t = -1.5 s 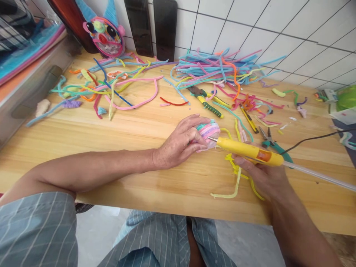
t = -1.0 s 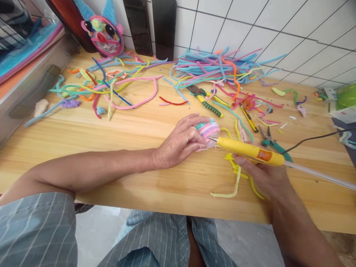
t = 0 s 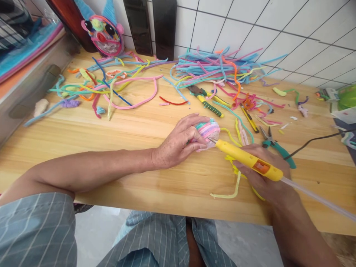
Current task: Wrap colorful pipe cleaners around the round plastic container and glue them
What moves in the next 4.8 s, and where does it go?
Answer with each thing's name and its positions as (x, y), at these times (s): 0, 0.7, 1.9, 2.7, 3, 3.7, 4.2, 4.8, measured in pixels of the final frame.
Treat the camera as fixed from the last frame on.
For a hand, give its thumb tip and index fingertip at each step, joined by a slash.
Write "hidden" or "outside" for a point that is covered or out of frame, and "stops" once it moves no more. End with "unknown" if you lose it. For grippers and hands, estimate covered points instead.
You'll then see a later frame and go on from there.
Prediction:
yellow hot glue gun: (250, 161) (251, 159) (251, 158) (253, 157) (251, 156) (254, 154) (252, 154) (251, 156)

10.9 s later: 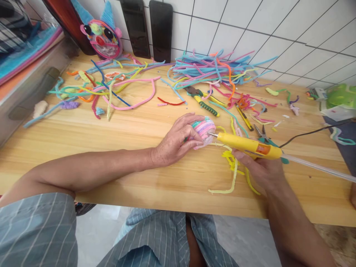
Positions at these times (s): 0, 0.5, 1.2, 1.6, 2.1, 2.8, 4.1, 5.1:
yellow hot glue gun: (250, 146) (244, 148) (245, 149) (245, 150) (246, 148) (245, 147) (319, 143) (310, 144)
round container wrapped in pastel pipe cleaners: (204, 131) (204, 132) (203, 131) (204, 131) (204, 131) (203, 130) (198, 131) (197, 127)
left hand: (202, 143)/(199, 141) (201, 143)/(199, 141) (202, 143)/(199, 141) (202, 143)/(199, 141) (201, 143)/(199, 141) (200, 141)/(198, 140) (198, 134)/(200, 120) (198, 125)/(200, 111)
right hand: (230, 152)/(230, 150) (227, 153)/(230, 154) (228, 153)/(231, 156) (227, 153)/(231, 155) (229, 152)/(233, 152) (228, 152)/(232, 155) (299, 141)/(303, 146) (198, 142)/(211, 116)

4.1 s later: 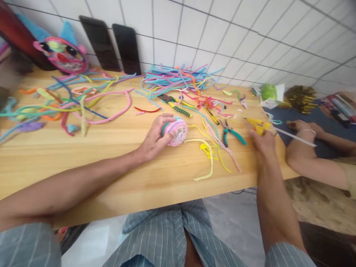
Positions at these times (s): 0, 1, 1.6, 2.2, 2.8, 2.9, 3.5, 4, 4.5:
left hand: (175, 134)/(176, 122) (174, 126)/(174, 115) (175, 127)/(175, 116) (176, 131)/(177, 119) (177, 132)/(175, 119) (176, 132)/(175, 119) (177, 134)/(177, 120) (173, 135)/(173, 121) (174, 135)/(172, 121)
right hand: (250, 127)/(254, 130) (177, 140)/(183, 117) (173, 136)/(179, 117) (174, 140)/(179, 120) (175, 142)/(179, 121) (175, 141)/(179, 121) stops

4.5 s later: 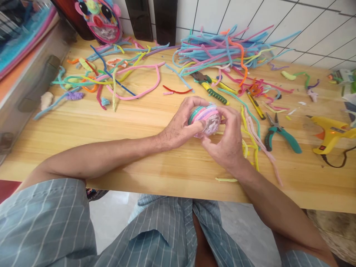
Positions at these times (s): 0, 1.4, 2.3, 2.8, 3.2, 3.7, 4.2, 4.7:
left hand: (206, 124)/(206, 106) (204, 126)/(209, 108) (206, 127)/(207, 109) (207, 128)/(211, 108) (208, 121)/(214, 107) (207, 119)/(216, 101) (201, 109)/(210, 95) (191, 98)/(195, 101)
right hand: (202, 134)/(214, 108) (201, 130)/(215, 109) (201, 132)/(216, 111) (201, 130)/(217, 110) (203, 128)/(218, 109) (210, 126)/(218, 106) (200, 135)/(218, 104) (198, 135)/(217, 104)

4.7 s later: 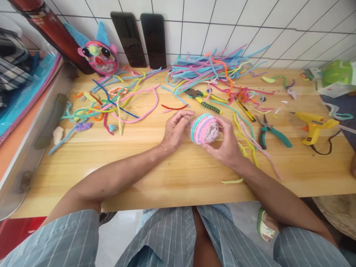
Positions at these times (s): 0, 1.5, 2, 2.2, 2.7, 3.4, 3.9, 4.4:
round container wrapped in pastel pipe cleaners: (204, 129) (216, 145) (215, 144) (215, 140) (209, 135) (203, 132) (206, 131) (206, 127)
left hand: (189, 115)/(193, 116) (212, 139)/(214, 137) (211, 142)/(217, 139) (217, 155)/(218, 132) (210, 139)/(204, 122) (197, 131)/(197, 124) (194, 125)/(199, 116) (202, 127)/(203, 111)
right hand: (200, 145)/(213, 118) (211, 141)/(211, 136) (226, 133)/(221, 138) (233, 125)/(232, 130) (213, 138)/(214, 122) (199, 150)/(212, 120) (197, 145)/(209, 117) (199, 141)/(211, 112)

